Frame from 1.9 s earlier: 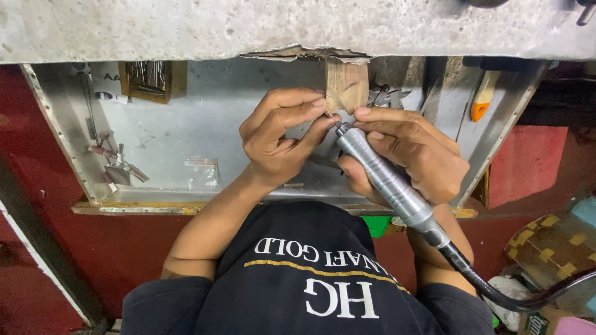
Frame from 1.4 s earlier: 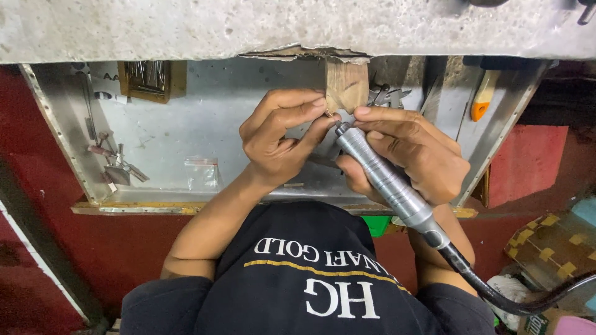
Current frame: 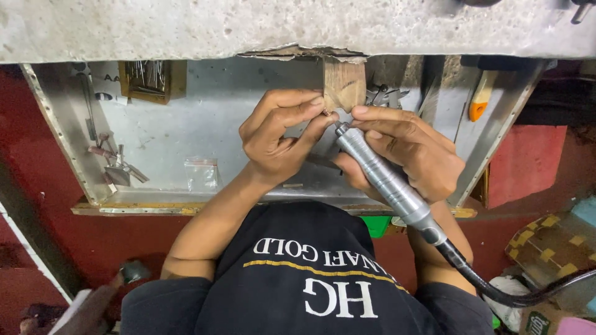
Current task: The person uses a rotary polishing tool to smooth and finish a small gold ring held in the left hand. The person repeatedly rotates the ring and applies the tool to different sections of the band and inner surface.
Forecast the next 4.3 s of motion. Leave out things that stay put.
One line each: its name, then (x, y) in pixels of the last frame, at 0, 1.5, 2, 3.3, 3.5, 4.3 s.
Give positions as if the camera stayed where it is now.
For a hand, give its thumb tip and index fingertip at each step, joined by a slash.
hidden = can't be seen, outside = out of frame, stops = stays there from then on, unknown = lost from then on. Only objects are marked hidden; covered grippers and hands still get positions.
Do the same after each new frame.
small gold ring: (327, 114) (326, 111) (344, 183) (350, 208) (347, 202) (337, 193)
silver rotary tool handpiece with black flexible shaft: (384, 178) (382, 179) (402, 216) (422, 238) (415, 239) (441, 217)
left hand: (332, 118)/(319, 106) (332, 116)/(318, 103) (338, 187)/(339, 176) (345, 206)/(348, 196) (353, 207)/(343, 188) (334, 197)/(336, 187)
right hand: (336, 155)/(368, 140) (325, 159)/(364, 134) (348, 181)/(363, 191) (354, 212)/(392, 217) (350, 215)/(383, 220) (439, 251)/(422, 166)

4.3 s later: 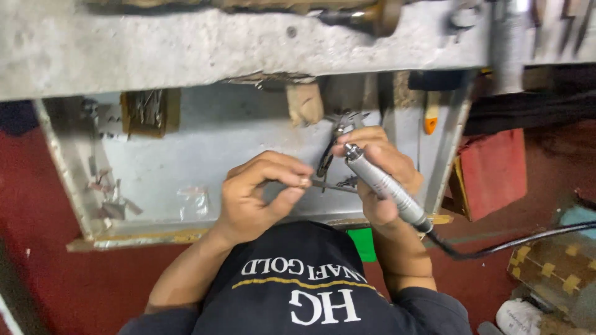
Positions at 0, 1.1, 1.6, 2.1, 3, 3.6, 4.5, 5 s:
small gold ring: (305, 181) (277, 158) (276, 154) (281, 143) (294, 128) (296, 128) stops
silver rotary tool handpiece with black flexible shaft: (386, 188) outside outside (428, 29) (351, 180) (341, 175) stops
left hand: (303, 184)/(305, 177) (274, 161)/(271, 161) (275, 158)/(271, 156) (285, 146)/(278, 140) (299, 133)/(283, 118) (301, 129)/(288, 121) stops
right hand: (389, 216)/(366, 151) outside outside unknown

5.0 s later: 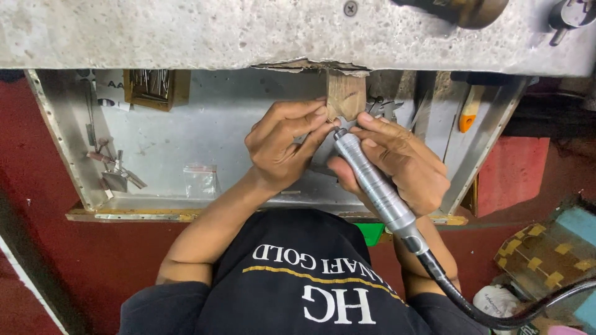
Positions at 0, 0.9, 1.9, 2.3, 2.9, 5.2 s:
silver rotary tool handpiece with black flexible shaft: (375, 182) (414, 198) (380, 182) (378, 182) (377, 182) (452, 171)
right hand: (331, 160)/(362, 143) (372, 178)/(395, 159) (340, 170)/(369, 150) (334, 166)/(364, 150) (333, 165)/(367, 150) (436, 157)/(455, 143)

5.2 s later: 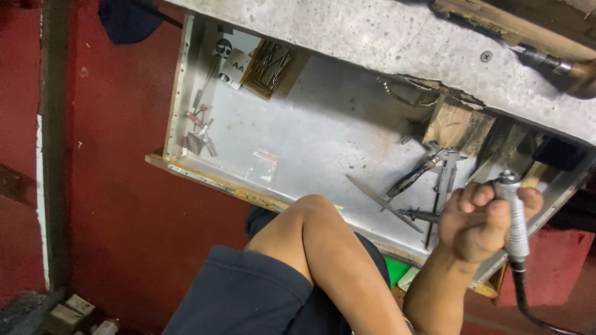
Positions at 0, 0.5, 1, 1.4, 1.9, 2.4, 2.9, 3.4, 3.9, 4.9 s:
small gold ring: hidden hidden hidden (388, 153) (409, 159) (362, 146) (361, 140) (366, 138) (409, 140) (416, 142)
silver rotary tool handpiece with black flexible shaft: (513, 219) (548, 222) (540, 224) (558, 249) (529, 242) outside outside outside (583, 261) (495, 211)
right hand: (500, 203)/(522, 194) (547, 209)/(567, 201) (542, 216)/(553, 205) (572, 244)/(562, 218) (498, 223)/(493, 206) outside outside outside (592, 232)/(550, 228) (500, 205)/(486, 187)

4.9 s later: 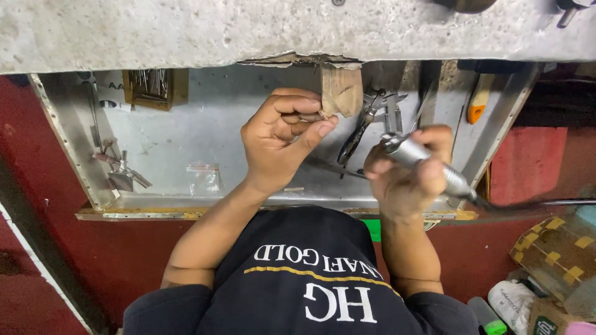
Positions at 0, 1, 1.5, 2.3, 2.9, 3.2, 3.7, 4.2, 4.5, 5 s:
silver rotary tool handpiece with black flexible shaft: (428, 167) (380, 179) (379, 180) (373, 180) (374, 180) (373, 179) (379, 179) (374, 179) (374, 178) (379, 180)
right hand: (430, 160)/(415, 142) (342, 165)/(363, 145) (341, 167)/(360, 141) (332, 165)/(360, 145) (327, 161)/(358, 142) (327, 160)/(361, 144) (331, 166)/(360, 147) (327, 159)/(358, 145) (325, 157)/(358, 146) (329, 163)/(355, 144)

